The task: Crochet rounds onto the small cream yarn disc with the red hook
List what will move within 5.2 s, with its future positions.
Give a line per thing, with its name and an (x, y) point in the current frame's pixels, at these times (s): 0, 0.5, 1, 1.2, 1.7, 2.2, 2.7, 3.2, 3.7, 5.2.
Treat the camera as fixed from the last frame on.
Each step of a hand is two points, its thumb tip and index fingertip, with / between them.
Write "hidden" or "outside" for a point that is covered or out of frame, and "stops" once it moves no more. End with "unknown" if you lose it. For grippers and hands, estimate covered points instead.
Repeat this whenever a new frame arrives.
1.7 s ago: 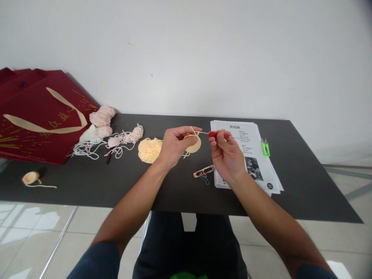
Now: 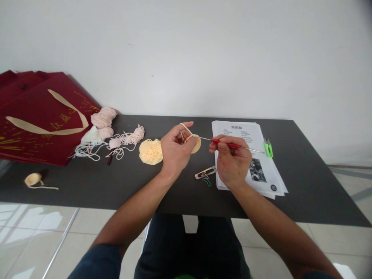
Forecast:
red crochet hook: (228, 144) (222, 151) (213, 151) (212, 150) (219, 142) (226, 147) (232, 139) (221, 135) (219, 142) (227, 140)
cream crocheted yarn disc: (194, 143) (190, 141) (193, 138) (196, 138) (197, 140) (189, 141) (194, 143) (196, 144) (196, 142) (186, 149)
left hand: (197, 137)/(193, 124) (192, 135)/(193, 133) (194, 132)/(186, 123) (197, 133)/(189, 122) (198, 134)/(194, 121) (195, 137)/(192, 121) (198, 139)/(196, 123) (201, 139)/(199, 131) (201, 135)/(195, 120) (192, 143)/(200, 130)
right hand: (219, 141)/(222, 142) (213, 147)/(215, 146) (206, 150)/(206, 146) (207, 150)/(205, 145) (213, 142)/(215, 138) (216, 143)/(217, 144) (225, 137)/(227, 138) (219, 133)/(220, 134) (213, 140)/(214, 136) (225, 139)/(226, 138)

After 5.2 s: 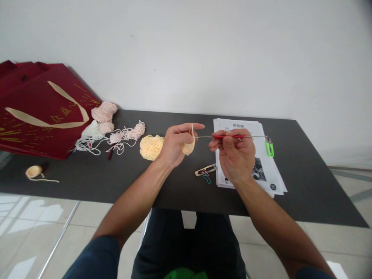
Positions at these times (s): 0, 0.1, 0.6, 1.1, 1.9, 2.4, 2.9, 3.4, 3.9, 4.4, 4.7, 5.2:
red crochet hook: (229, 137) (229, 137) (230, 135) (229, 138) (218, 128) (218, 126) (219, 131) (218, 131) (217, 132) (227, 131) (231, 132) (227, 137)
cream crocheted yarn disc: (188, 146) (188, 146) (194, 143) (186, 146) (199, 140) (199, 134) (201, 141) (200, 141) (198, 141) (197, 140) stops
left hand: (194, 140)/(202, 127) (194, 139)/(203, 127) (202, 137)/(201, 119) (192, 140)/(202, 129) (208, 133)/(205, 124) (207, 128)/(203, 119) (206, 138)/(204, 123) (208, 138)/(205, 133) (204, 135)/(203, 124) (200, 133)/(197, 118) (199, 132)/(196, 118) (197, 130)/(194, 118)
right hand: (228, 136)/(229, 135) (228, 136)/(229, 135) (229, 133)/(230, 133) (229, 136)/(229, 136) (220, 124)/(219, 126) (211, 123)/(215, 123) (215, 127)/(217, 130) (217, 126)/(218, 133) (215, 127)/(216, 132) (220, 129)/(226, 130) (221, 130)/(227, 131) (214, 135)/(221, 133)

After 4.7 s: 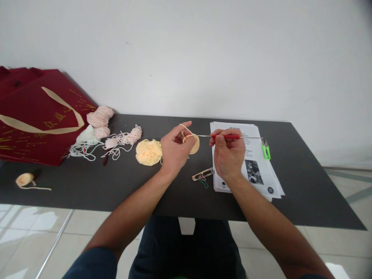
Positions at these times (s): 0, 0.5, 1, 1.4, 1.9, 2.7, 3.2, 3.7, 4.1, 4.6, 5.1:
red crochet hook: (226, 137) (223, 142) (209, 151) (210, 151) (218, 137) (228, 136) (227, 138) (227, 140) (226, 137) (216, 135) (210, 151)
left hand: (195, 136)/(192, 123) (193, 135)/(190, 123) (190, 132)/(185, 124) (194, 133)/(189, 122) (198, 138)/(195, 123) (197, 139)/(196, 126) (194, 143)/(198, 131) (194, 142)/(198, 128) (194, 143)/(197, 130) (197, 140)/(197, 127) (197, 133)/(192, 121)
right hand: (216, 135)/(223, 135) (210, 140)/(216, 138) (200, 149)/(199, 145) (200, 148)/(199, 143) (211, 137)/(213, 135) (217, 135)/(223, 135) (217, 138)/(223, 138) (214, 140)/(222, 140) (218, 136)/(225, 136) (213, 132)/(216, 132) (202, 146)/(202, 142)

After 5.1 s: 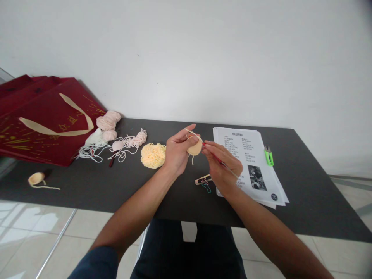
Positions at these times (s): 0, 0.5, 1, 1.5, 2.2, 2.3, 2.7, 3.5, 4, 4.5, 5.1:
red crochet hook: (213, 155) (219, 140) (227, 140) (227, 143) (217, 140) (217, 141) (222, 143) (227, 146) (220, 152) (212, 156) (221, 144)
cream crocheted yarn disc: (195, 146) (195, 147) (193, 149) (187, 153) (198, 149) (198, 149) (199, 150) (197, 148) (196, 146) (196, 143) (200, 147)
left hand: (200, 138)/(195, 126) (203, 141)/(200, 129) (200, 143)/(201, 131) (193, 149)/(201, 140) (204, 144)/(201, 130) (204, 145)/(202, 131) (198, 144)/(201, 134) (197, 143)/(197, 131) (193, 140)/(194, 132) (194, 137)/(191, 129) (201, 143)/(200, 130)
right hand: (205, 150)/(206, 146) (217, 139)/(219, 139) (223, 138)/(227, 138) (221, 142)/(225, 142) (214, 139)/(215, 140) (214, 139)/(216, 140) (217, 141)/(222, 142) (217, 144)/(224, 144) (212, 149)/(215, 148) (204, 153)/(203, 148) (213, 145)/(216, 143)

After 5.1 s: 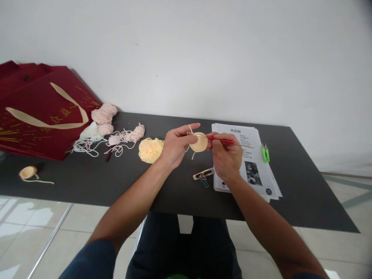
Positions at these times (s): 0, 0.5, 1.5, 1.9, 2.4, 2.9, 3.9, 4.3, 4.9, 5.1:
red crochet hook: (220, 139) (226, 143) (220, 137) (216, 136) (215, 138) (216, 147) (227, 136) (226, 137) (224, 137) (220, 135)
cream crocheted yarn disc: (198, 142) (194, 143) (198, 146) (193, 144) (191, 144) (194, 142) (191, 144) (186, 147) (184, 147) (191, 144)
left hand: (200, 138)/(199, 125) (195, 138)/(197, 128) (201, 140)/(202, 135) (198, 136)/(201, 132) (197, 137)/(197, 124) (201, 134)/(197, 125) (198, 139)/(199, 124) (194, 143)/(199, 132) (193, 142)/(199, 135) (199, 139)/(199, 135)
right hand: (212, 140)/(215, 138) (214, 140)/(220, 141) (217, 134)/(219, 136) (213, 135)/(216, 135) (213, 136)/(215, 137) (207, 142)/(208, 138) (224, 133)/(227, 134) (225, 134)/(227, 136) (225, 133)/(225, 136) (221, 131)/(223, 138)

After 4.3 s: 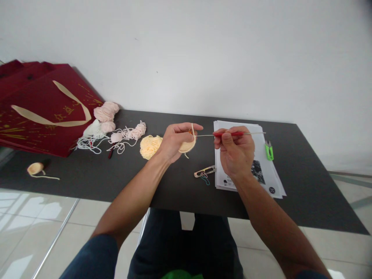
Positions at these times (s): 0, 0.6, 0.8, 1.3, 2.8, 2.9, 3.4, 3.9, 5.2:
red crochet hook: (228, 134) (227, 134) (222, 132) (218, 134) (213, 148) (212, 148) (223, 137) (230, 136) (210, 146)
cream crocheted yarn disc: (187, 144) (185, 144) (192, 141) (198, 143) (196, 138) (197, 137) (197, 141) (194, 140) (196, 135)
left hand: (195, 140)/(201, 129) (194, 139)/(200, 132) (200, 136)/(200, 132) (204, 136)/(200, 118) (198, 131)/(192, 120) (199, 130)/(193, 120) (201, 135)/(199, 121) (198, 136)/(200, 123) (200, 127)/(195, 119)
right hand: (227, 131)/(229, 133) (227, 130)/(227, 133) (223, 128)/(225, 135) (218, 131)/(219, 133) (205, 145)/(206, 142) (204, 146)/(204, 142) (216, 134)/(220, 135) (223, 134)/(228, 135) (203, 145)/(202, 139)

